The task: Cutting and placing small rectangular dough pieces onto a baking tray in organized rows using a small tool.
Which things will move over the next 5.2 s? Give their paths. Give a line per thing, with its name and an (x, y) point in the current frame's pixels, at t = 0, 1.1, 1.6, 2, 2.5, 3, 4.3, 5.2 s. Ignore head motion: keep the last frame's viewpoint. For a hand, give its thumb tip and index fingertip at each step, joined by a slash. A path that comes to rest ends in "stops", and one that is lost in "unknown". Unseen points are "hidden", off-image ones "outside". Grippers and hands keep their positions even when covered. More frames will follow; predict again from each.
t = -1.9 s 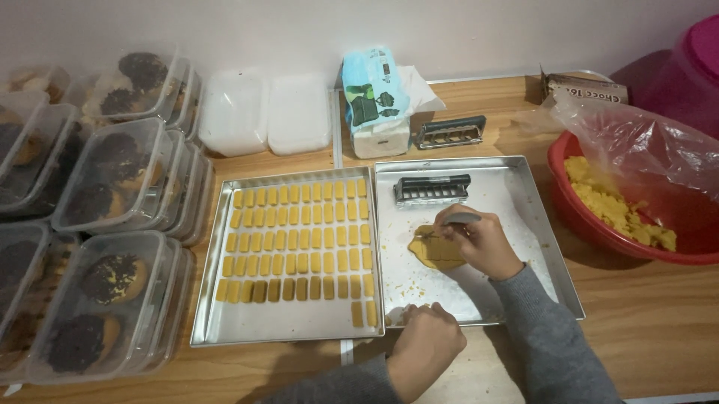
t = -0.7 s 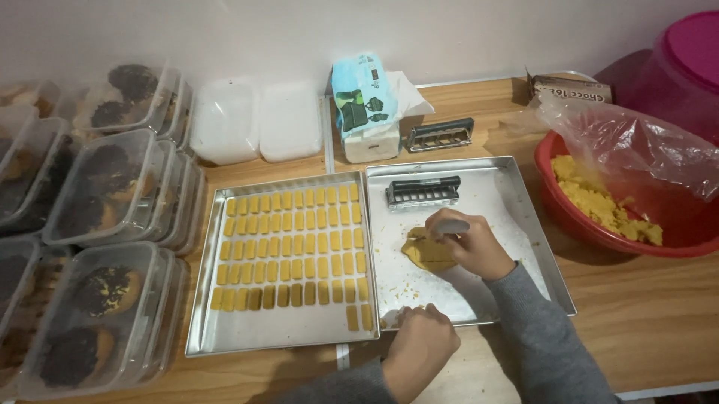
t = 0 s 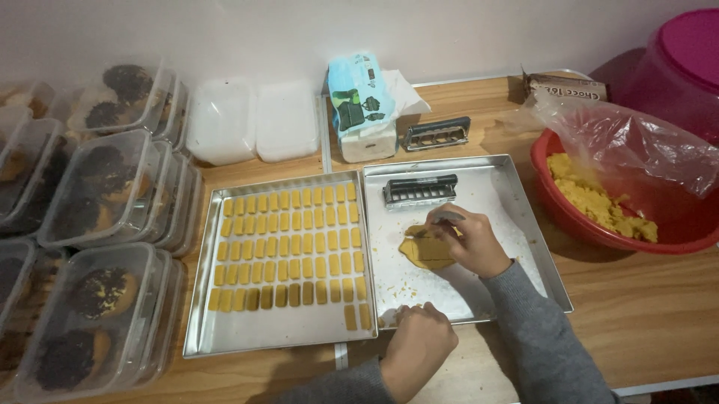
metal spoon: (436, 224) (448, 218) (455, 215) (456, 215) (467, 211) (471, 213) (499, 202) (492, 201)
long wide dough trimming: (417, 230) (424, 226) (425, 226) (428, 226) (431, 227) (432, 227) (436, 222) (436, 222)
left hand: (406, 325)/(420, 341) (410, 329)/(429, 305) (410, 328)/(427, 305) (401, 323)/(417, 324) (404, 324)/(416, 347) (407, 325)/(419, 343) (414, 332)/(428, 307) (421, 331)/(427, 304)
right hand: (437, 227)/(430, 224) (443, 224)/(440, 222) (453, 222)/(447, 215) (453, 221)/(449, 219) (458, 221)/(455, 218) (462, 218)/(463, 217) (496, 200)/(502, 198) (488, 199)/(491, 200)

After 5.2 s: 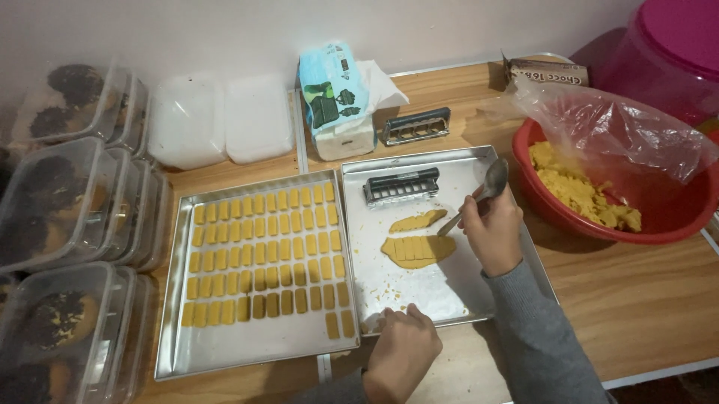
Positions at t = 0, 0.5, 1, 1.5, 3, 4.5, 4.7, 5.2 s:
metal spoon: (474, 199) (476, 205) (480, 212) (477, 204) (465, 217) (442, 231) (438, 235) (435, 238)
right hand: (470, 197)/(473, 197) (469, 204)/(473, 201) (476, 207)/(480, 204) (471, 203)/(473, 201) (457, 217)/(457, 216) (437, 243)/(435, 233) (432, 245)/(432, 238) (429, 249)/(428, 238)

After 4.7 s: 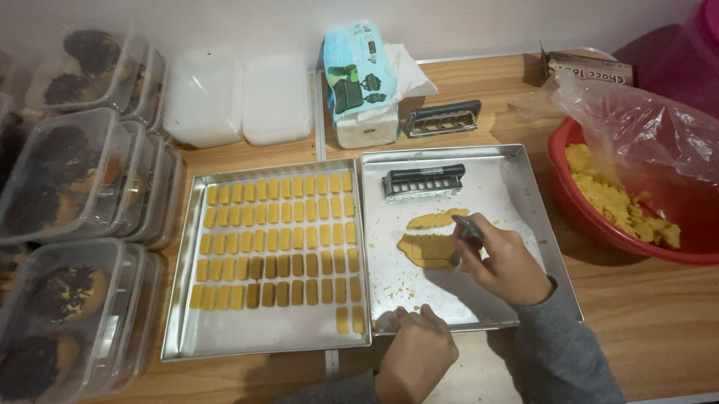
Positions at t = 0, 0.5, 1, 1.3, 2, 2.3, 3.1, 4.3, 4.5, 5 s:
metal spoon: (464, 237) (460, 240) (456, 245) (455, 248) (455, 249) (444, 254) (437, 257) (436, 232) (436, 234) (436, 242)
small triangular dough scrap: hidden hidden hidden (404, 247) (404, 247) (404, 247) (404, 247) (405, 248) (404, 249) (397, 266)
left hand: (421, 334)/(428, 309) (421, 335)/(427, 319) (412, 333)/(429, 307) (423, 337)/(429, 312) (419, 337)/(429, 324) (417, 337)/(424, 337) (418, 337)/(429, 318) (421, 336)/(433, 309) (418, 335)/(428, 317) (403, 333)/(424, 333)
right hand: (457, 247)/(457, 240) (453, 251)/(452, 239) (450, 253)/(450, 246) (450, 256)/(449, 248) (451, 256)/(447, 250) (441, 263)/(438, 252) (428, 268)/(426, 259) (427, 235)/(431, 227) (431, 235)/(430, 231) (424, 248)/(426, 237)

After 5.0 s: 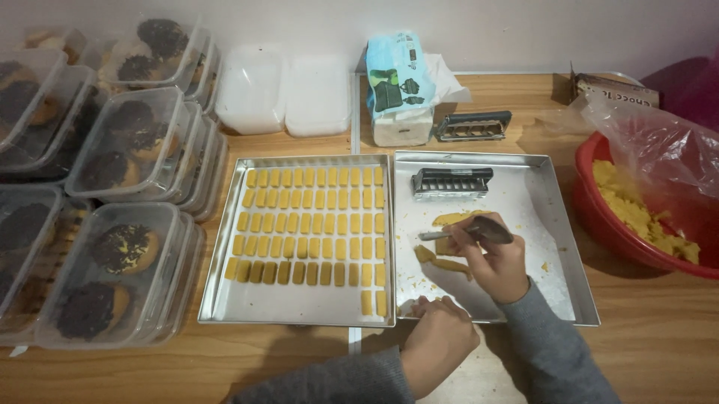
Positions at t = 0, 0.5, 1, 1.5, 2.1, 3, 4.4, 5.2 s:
metal spoon: (466, 231) (483, 225) (491, 214) (561, 197) (531, 269) (496, 308) (490, 311) (491, 287)
small rectangular dough piece: hidden hidden hidden (477, 246) (477, 246) (477, 246) (478, 245) (477, 231)
left hand: (423, 320)/(442, 323) (426, 321)/(445, 309) (423, 318)/(446, 299) (428, 322)/(446, 300) (430, 324)/(444, 300) (456, 331)/(446, 300) (464, 344)/(440, 327) (434, 321)/(436, 320)
right hand: (455, 236)/(457, 226) (482, 230)/(475, 222) (482, 219)/(478, 213) (554, 193)/(560, 196) (540, 273)/(528, 272) (488, 336)/(494, 311) (476, 327)/(485, 312) (475, 318)/(487, 281)

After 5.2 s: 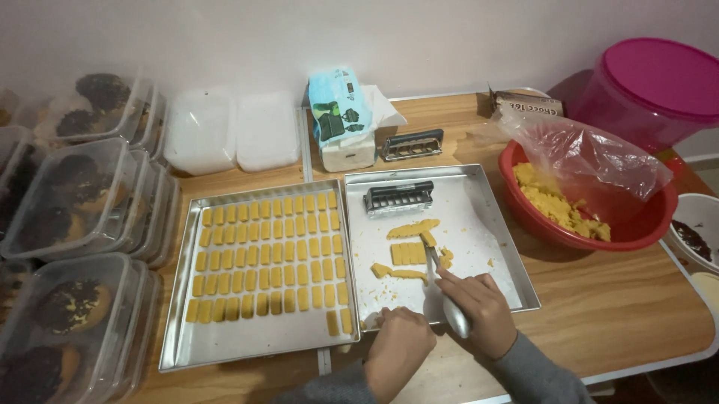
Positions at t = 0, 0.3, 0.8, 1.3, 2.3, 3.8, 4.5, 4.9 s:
metal spoon: (444, 286) (449, 286) (434, 309) (437, 284) (406, 248) (381, 279) (384, 278) (395, 263)
small rectangular dough piece: (428, 238) (433, 234) (386, 254) (374, 240) (355, 248) (356, 247) (352, 244) (350, 244)
left hand: (400, 328)/(402, 327) (403, 332)/(407, 342) (375, 268)/(399, 237) (378, 250)/(376, 245) (357, 250)/(358, 246) (349, 247)/(345, 240) (345, 247)/(341, 238) (341, 246)/(339, 238)
right hand: (435, 319)/(438, 281) (450, 312)/(443, 282) (446, 336)/(432, 321) (445, 304)/(435, 291) (408, 246)/(403, 244) (389, 291)/(379, 282) (395, 290)/(384, 283) (372, 318)/(396, 270)

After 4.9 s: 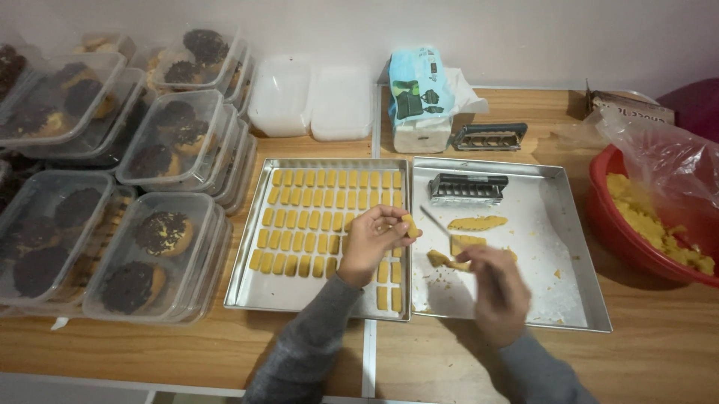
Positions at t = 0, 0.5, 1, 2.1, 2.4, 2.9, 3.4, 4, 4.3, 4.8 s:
metal spoon: (466, 250) (486, 261) (489, 260) (498, 244) (497, 243) (493, 242) (462, 260) (460, 267) (463, 265) (504, 249)
small rectangular dough piece: (410, 227) (415, 234) (417, 240) (422, 241) (421, 240) (417, 236) (416, 232) (419, 233) stops
left hand: (406, 225)/(404, 217) (414, 228)/(416, 214) (417, 236)/(419, 219) (421, 241)/(415, 211) (421, 240)/(415, 213) (416, 233)/(412, 211) (417, 234)/(419, 218) stops
right hand: (433, 301)/(466, 257) (497, 261)/(493, 261) (500, 260)/(497, 261) (516, 247)/(511, 250) (515, 248)/(512, 249) (509, 246)/(503, 245) (481, 264)/(469, 259) (474, 271)/(464, 265) (478, 269)/(469, 264) (534, 248)/(529, 249)

